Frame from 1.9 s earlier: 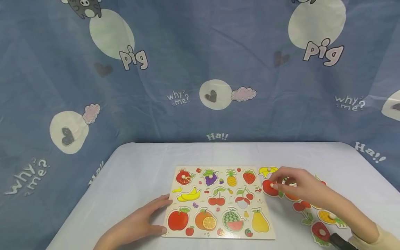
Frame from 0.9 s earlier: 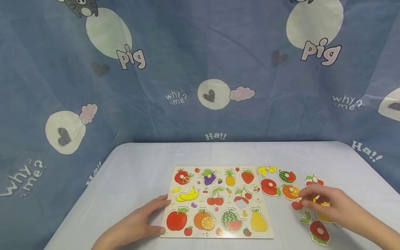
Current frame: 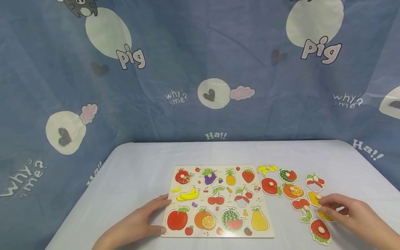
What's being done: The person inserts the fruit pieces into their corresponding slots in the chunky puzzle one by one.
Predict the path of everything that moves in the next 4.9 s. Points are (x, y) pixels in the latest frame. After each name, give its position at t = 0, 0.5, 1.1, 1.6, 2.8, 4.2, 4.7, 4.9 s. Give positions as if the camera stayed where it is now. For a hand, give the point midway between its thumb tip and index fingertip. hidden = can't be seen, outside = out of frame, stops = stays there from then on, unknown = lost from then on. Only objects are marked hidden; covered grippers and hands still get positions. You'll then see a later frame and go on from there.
pineapple puzzle piece: (326, 215) (326, 215) (326, 215) (325, 211) (312, 199) (287, 184) (278, 182) (274, 180)
right hand: (310, 207) (317, 211) (318, 214) (316, 210) (303, 197) (279, 184) (270, 180) (267, 179)

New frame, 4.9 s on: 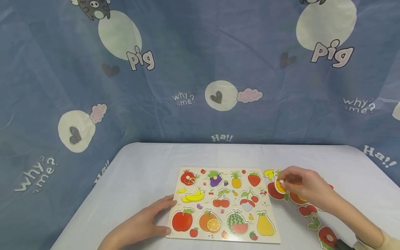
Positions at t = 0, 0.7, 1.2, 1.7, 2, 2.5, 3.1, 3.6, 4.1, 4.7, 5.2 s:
pineapple puzzle piece: (281, 184) (268, 179) (261, 179) (253, 177) (250, 178) (244, 177) (238, 180) stops
right hand: (273, 183) (260, 179) (253, 178) (245, 177) (242, 176) (237, 176) (231, 179) (229, 179) (228, 180) (232, 176) (242, 179)

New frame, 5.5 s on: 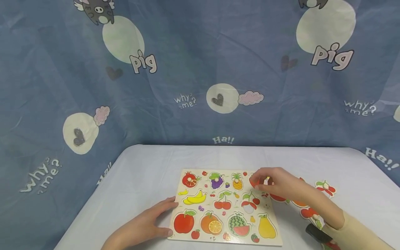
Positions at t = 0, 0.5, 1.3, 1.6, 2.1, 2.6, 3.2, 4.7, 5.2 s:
right hand: (248, 185) (258, 193) (279, 209) (286, 214) (298, 223) (312, 234) (321, 240) stops

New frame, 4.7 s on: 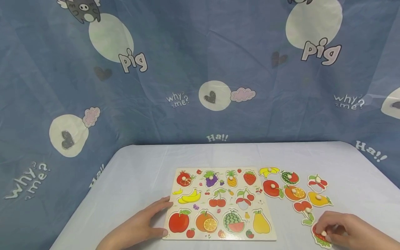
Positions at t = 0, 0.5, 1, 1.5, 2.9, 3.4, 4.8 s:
strawberry puzzle piece: (322, 235) (320, 235) (313, 229) (305, 223) (288, 209) (283, 203) (271, 187)
right hand: (314, 234) (313, 234) (308, 229) (300, 223) (282, 210) (276, 206) (263, 187)

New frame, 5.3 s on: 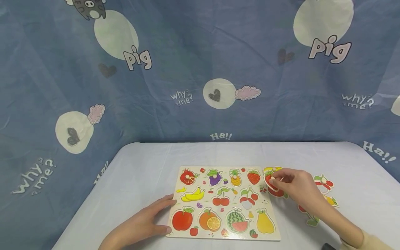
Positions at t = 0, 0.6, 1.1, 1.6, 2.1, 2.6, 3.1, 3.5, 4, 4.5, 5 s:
strawberry puzzle piece: (273, 181) (266, 175) (260, 172) (256, 173) (253, 175) stops
right hand: (264, 179) (257, 174) (253, 171) (250, 172) (247, 174) (247, 176) (246, 177) (246, 176) (247, 175) (251, 174) (260, 173)

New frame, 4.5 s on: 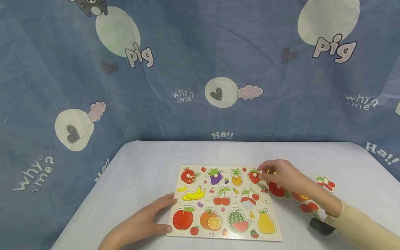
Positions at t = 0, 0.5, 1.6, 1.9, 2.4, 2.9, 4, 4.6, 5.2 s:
right hand: (252, 174) (262, 173) (270, 169) stops

